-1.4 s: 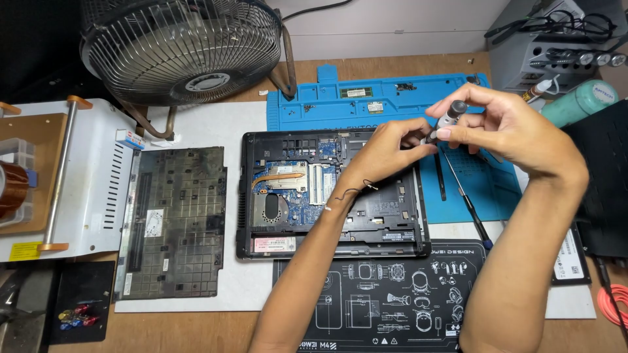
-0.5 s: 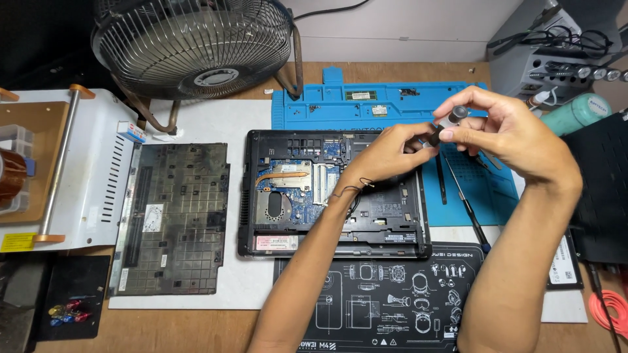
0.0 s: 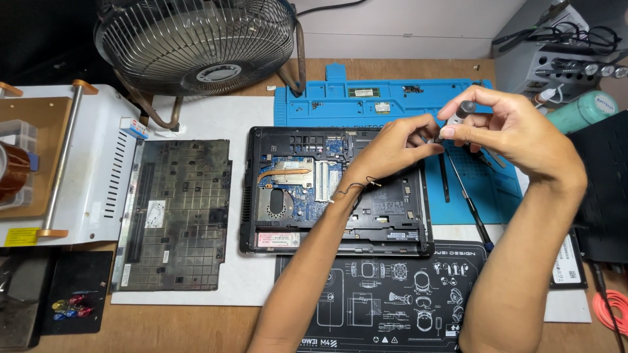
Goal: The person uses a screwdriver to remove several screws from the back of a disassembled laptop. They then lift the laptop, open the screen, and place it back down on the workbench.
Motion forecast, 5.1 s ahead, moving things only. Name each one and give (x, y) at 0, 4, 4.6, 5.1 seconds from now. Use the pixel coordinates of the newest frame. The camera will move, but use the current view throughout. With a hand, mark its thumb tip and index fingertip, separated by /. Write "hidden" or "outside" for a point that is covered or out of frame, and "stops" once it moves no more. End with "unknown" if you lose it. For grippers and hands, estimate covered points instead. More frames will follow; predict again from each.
black and silver precision screwdriver: (452, 123) (465, 127) stops
left hand: (444, 149)/(434, 145) (453, 152)/(453, 146) (449, 151)/(453, 147) (448, 145)/(460, 139)
right hand: (444, 129)/(440, 123) (600, 145)/(581, 131) (457, 129)/(461, 124) (456, 129)/(464, 128)

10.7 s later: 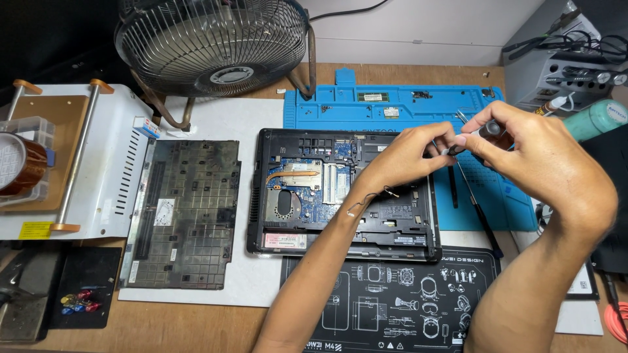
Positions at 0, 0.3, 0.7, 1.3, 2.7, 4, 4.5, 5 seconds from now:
left hand: (456, 163)/(454, 152) (455, 163)/(452, 154) (455, 159)/(449, 160) (454, 155)/(456, 158) (454, 160)/(453, 152) (454, 160)/(453, 152) (454, 161)/(447, 153) (435, 172)/(431, 156)
right hand: (460, 139)/(467, 143) (458, 139)/(465, 145) (457, 140)/(463, 147) (462, 142)/(463, 140) (459, 140)/(465, 134) (459, 139)/(465, 129) (458, 141)/(462, 133) (467, 139)/(471, 119)

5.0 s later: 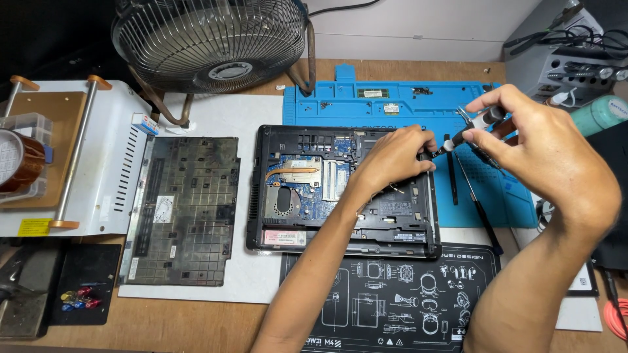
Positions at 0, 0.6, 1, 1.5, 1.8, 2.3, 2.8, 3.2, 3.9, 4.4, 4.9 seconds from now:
black and silver precision screwdriver: (470, 129) (476, 121) (478, 119) (486, 116) (487, 115) (490, 117) (489, 114) (479, 111) stops
left hand: (435, 169)/(431, 153) (428, 155)/(422, 163) (427, 153)/(427, 158) (365, 97)/(359, 98) (356, 98)/(363, 111) (372, 80)/(370, 83) (425, 103)/(436, 96) (407, 111)/(414, 112) (431, 130)/(437, 124) (435, 133)/(444, 126) (424, 132)/(433, 122)
right hand: (468, 135)/(472, 115) (474, 128)/(483, 101) (478, 123)/(488, 98) (487, 119)/(496, 94) (486, 118)/(495, 95) (487, 119)/(496, 96) (489, 115)/(498, 93) (476, 112)/(486, 97) (479, 104)/(498, 92) (473, 105)/(492, 93) (481, 100)/(490, 92)

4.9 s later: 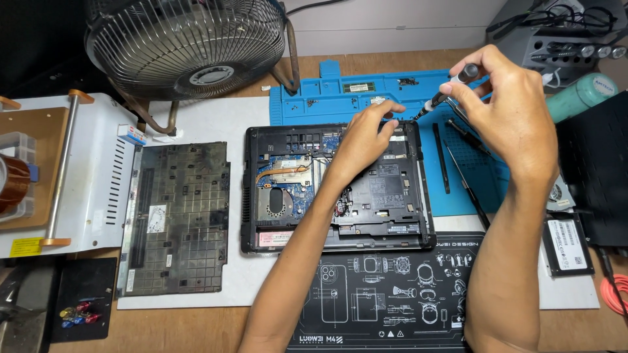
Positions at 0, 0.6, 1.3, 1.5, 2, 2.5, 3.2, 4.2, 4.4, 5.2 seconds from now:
right hand: (444, 85)/(453, 76) (442, 84)/(452, 76) (429, 73)/(456, 70) (437, 70)/(452, 68) (434, 73)/(439, 68) (449, 70)/(457, 59) (437, 71)/(446, 65) stops

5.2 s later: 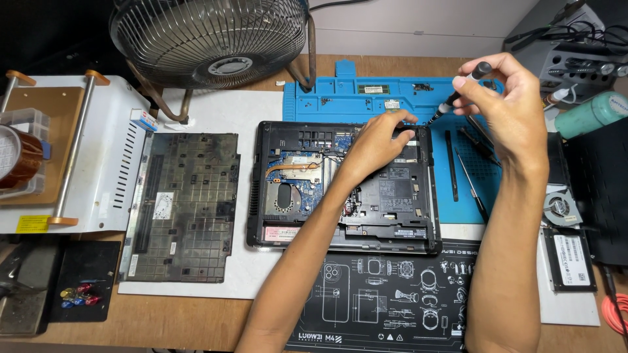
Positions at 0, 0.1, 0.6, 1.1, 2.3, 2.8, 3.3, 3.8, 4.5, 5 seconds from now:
right hand: (456, 79)/(466, 73) (456, 79)/(465, 72) (454, 79)/(466, 62) (460, 76)/(471, 59) (454, 80)/(465, 63) (457, 77)/(467, 63) (459, 77)/(467, 65) (455, 79)/(466, 70) (454, 81)/(462, 70) (461, 76)/(470, 61)

